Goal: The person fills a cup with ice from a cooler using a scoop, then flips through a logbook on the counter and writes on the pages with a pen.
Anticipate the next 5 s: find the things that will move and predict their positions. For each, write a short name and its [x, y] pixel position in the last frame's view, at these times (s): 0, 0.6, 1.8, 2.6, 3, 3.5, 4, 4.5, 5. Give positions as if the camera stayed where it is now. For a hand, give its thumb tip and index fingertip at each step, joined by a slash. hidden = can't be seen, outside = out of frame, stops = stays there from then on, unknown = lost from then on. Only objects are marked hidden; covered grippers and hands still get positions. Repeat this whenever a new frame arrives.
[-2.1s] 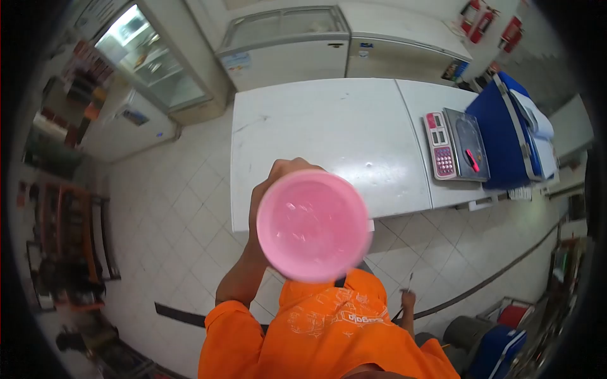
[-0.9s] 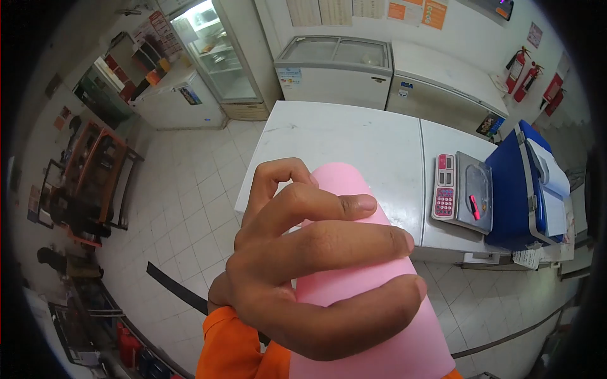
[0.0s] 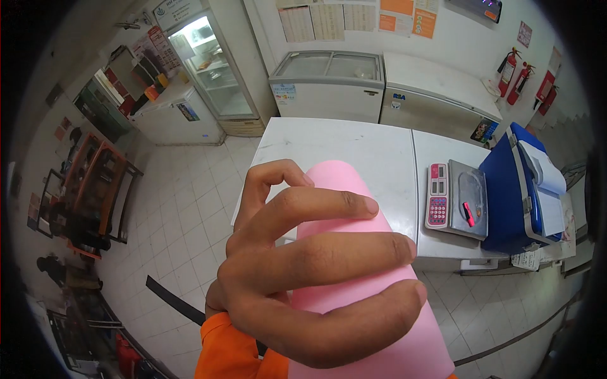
pink plastic cup: [360, 282] [342, 249] [286, 160] [284, 163] stops
white paper logbook: [547, 185] [547, 185] [547, 185] [547, 185] [547, 185] [551, 188] [545, 204] [550, 201] [549, 200]
ballpoint pen: hidden hidden hidden [352, 336] [486, 288] [557, 233] [560, 247] [560, 207] [563, 227]
left hand: [420, 315]/[406, 298] [402, 302]/[376, 272] [308, 174]/[299, 143] [293, 163]/[282, 156] [291, 169]/[273, 164] [479, 198]/[478, 187] [529, 168]/[518, 160] [530, 187]/[523, 183] [533, 187]/[537, 175]
right hand: [390, 316]/[389, 317] [392, 315]/[389, 316] [377, 313]/[375, 313] [345, 337]/[341, 338] [479, 282]/[474, 285] [550, 229]/[545, 234] [553, 245]/[548, 247] [558, 220]/[565, 211] [550, 216]/[556, 207]

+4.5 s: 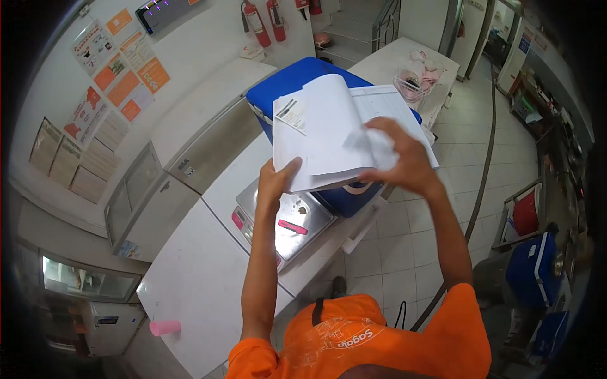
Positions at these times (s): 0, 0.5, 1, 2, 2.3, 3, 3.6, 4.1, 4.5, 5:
white paper logbook: [346, 133] [345, 133] [357, 137] [357, 133] [357, 130] [392, 125] [457, 148] [473, 124] [513, 113] [519, 87]
ballpoint pen: [358, 138] [400, 138] [430, 139] [428, 134] [425, 129] [425, 138] [484, 154] [488, 129] [514, 118] [524, 89]
bunch of paper receipts: [290, 114] [289, 114] [337, 113] [372, 118] [376, 114] hidden hidden hidden hidden hidden
left hand: [299, 161]/[292, 161] [306, 151]/[299, 129] [341, 132]/[319, 120] [299, 197]/[285, 199] [340, 164]/[303, 163] [381, 144]/[367, 122] [461, 137]/[439, 126] [472, 131]/[468, 139] [509, 108]/[506, 111] [511, 83]/[510, 89]
right hand: [371, 161]/[377, 128] [356, 167]/[354, 145] [423, 143]/[427, 141] [421, 136]/[414, 146] [417, 136]/[411, 145] [420, 154]/[413, 148] [483, 163]/[477, 148] [492, 135]/[491, 130] [515, 120]/[517, 123] [525, 90]/[525, 90]

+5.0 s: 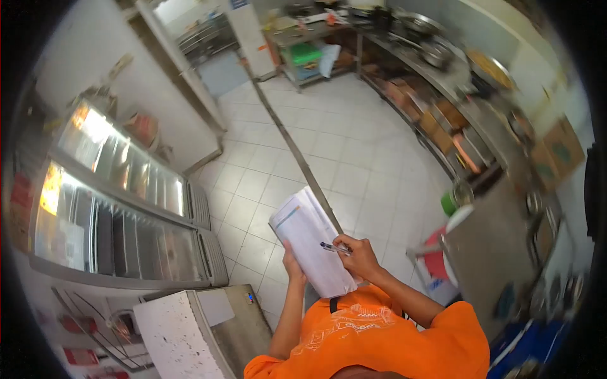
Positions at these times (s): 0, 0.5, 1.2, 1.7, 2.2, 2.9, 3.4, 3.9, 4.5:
white paper logbook: [313, 243] [268, 114] [258, 43] [250, 46] [220, 36] [197, 36] [181, 43] [159, 56] [149, 63]
ballpoint pen: [333, 248] [273, 107] [257, 45] [249, 47] [222, 36] [198, 36] [182, 42] [161, 54] [149, 63]
left hand: [284, 243]/[297, 238] [254, 117]/[258, 124] [230, 116]/[231, 118] [220, 83]/[218, 86] [212, 62]/[212, 65] [188, 57]/[188, 60] [185, 64]/[185, 66] [172, 71]/[174, 71] [161, 67]/[162, 68]
right hand: [338, 252]/[336, 245] [274, 109]/[281, 108] [260, 44]/[261, 45] [251, 46]/[253, 45] [223, 35]/[224, 35] [199, 35]/[200, 35] [182, 42]/[183, 41] [162, 53]/[162, 54] [149, 62]/[149, 62]

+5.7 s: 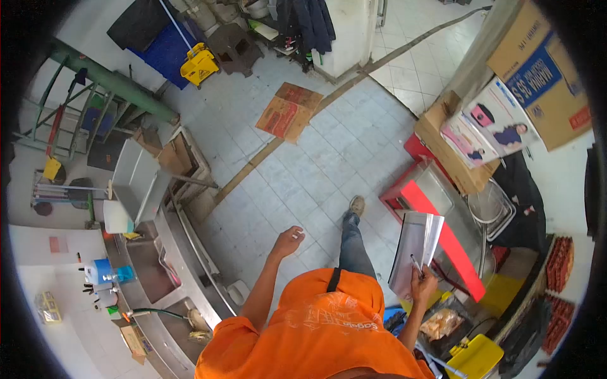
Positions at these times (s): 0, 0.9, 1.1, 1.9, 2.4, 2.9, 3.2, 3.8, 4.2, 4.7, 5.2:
white paper logbook: [415, 254] [348, 102] [329, 107] [284, 47] [305, 32] [392, 23] [421, 16] outside outside outside outside
ballpoint pen: [416, 265] [349, 107] [330, 107] [282, 50] [294, 36] [384, 24] [419, 17] outside outside outside outside
left hand: [303, 235]/[300, 231] [242, 171]/[242, 174] [214, 129]/[217, 133] [210, 62]/[212, 64] [257, 39]/[258, 42] [318, 44]/[317, 47] [370, 25]/[368, 29] [449, 3]/[449, 9] outside outside outside/[493, 3]
right hand: [416, 268]/[420, 269] [349, 111]/[356, 112] [330, 110]/[337, 111] [282, 52]/[286, 53] [293, 38]/[296, 38] [386, 25]/[388, 26] [421, 18]/[423, 19] outside outside outside outside

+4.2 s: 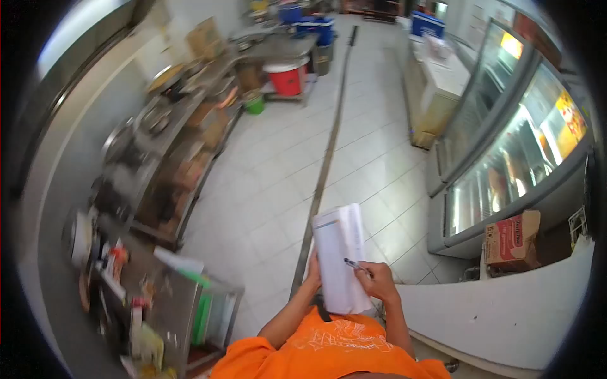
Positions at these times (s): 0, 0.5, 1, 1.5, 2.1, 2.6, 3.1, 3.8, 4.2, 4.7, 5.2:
white paper logbook: [341, 259] [381, 136] [393, 85] [399, 59] [403, 40] [389, 28] [393, 22] [404, 24] stops
ballpoint pen: [357, 266] [392, 115] [395, 68] [397, 45] [404, 30] [394, 21] [398, 17] [408, 20] stops
bunch of paper receipts: hidden hidden hidden hidden hidden hidden [394, 16] [404, 19] [407, 23] stops
left hand: [318, 245]/[331, 243] [368, 113]/[376, 121] [394, 66]/[397, 78] [399, 49]/[400, 51] [401, 32]/[402, 34] [386, 20]/[386, 21] [388, 14]/[389, 16] [398, 17]/[399, 19] [401, 20]/[402, 22] [405, 21]/[406, 21] [408, 20]/[409, 20]
right hand: [358, 269]/[360, 267] [395, 119]/[394, 116] [396, 70]/[396, 69] [400, 47]/[399, 45] [405, 30]/[405, 29] [395, 22]/[394, 21] [398, 18]/[398, 17] [407, 20]/[408, 20] stops

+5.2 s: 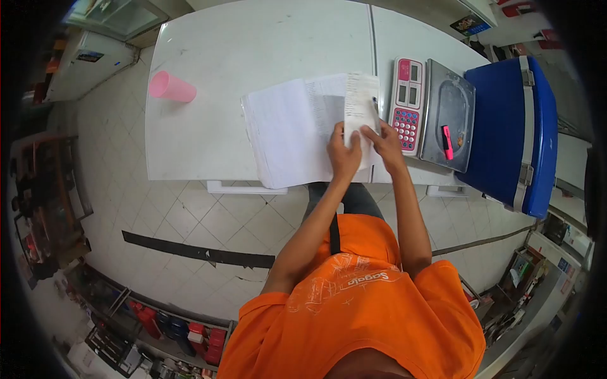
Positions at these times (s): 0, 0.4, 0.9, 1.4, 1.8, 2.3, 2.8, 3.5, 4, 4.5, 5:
white paper logbook: [308, 131] [308, 131] [308, 131] [308, 131] [309, 128] [301, 117] [303, 119] [304, 118] [304, 117] [301, 121] [285, 130]
ballpoint pen: [377, 115] [475, 116] [461, 97] [492, 128] [400, 156] [338, 159] [328, 156] [328, 130] [301, 118] [347, 140] [357, 106]
bunch of paper receipts: [360, 116] [466, 120] [456, 105] [448, 108] stops
pink highlighter: [447, 142] [447, 142] [450, 134] [455, 116] stops
left hand: [355, 134]/[350, 125] [428, 155]/[426, 138] [458, 146]/[454, 115] [460, 140]/[454, 109] [324, 162]/[278, 159] [308, 153]/[276, 138] [294, 137]/[272, 125] [256, 134]/[243, 133] [257, 134]/[251, 133] [263, 133]/[256, 133] [233, 151]/[231, 155]
right hand: [364, 127]/[362, 121] [467, 122]/[467, 119] [459, 110]/[459, 107] [482, 126]/[478, 122] [399, 160]/[395, 159] [335, 171]/[356, 147] [325, 170]/[332, 145] [308, 142]/[325, 128] [295, 137]/[309, 118] [343, 145]/[355, 138] [359, 116]/[368, 107]

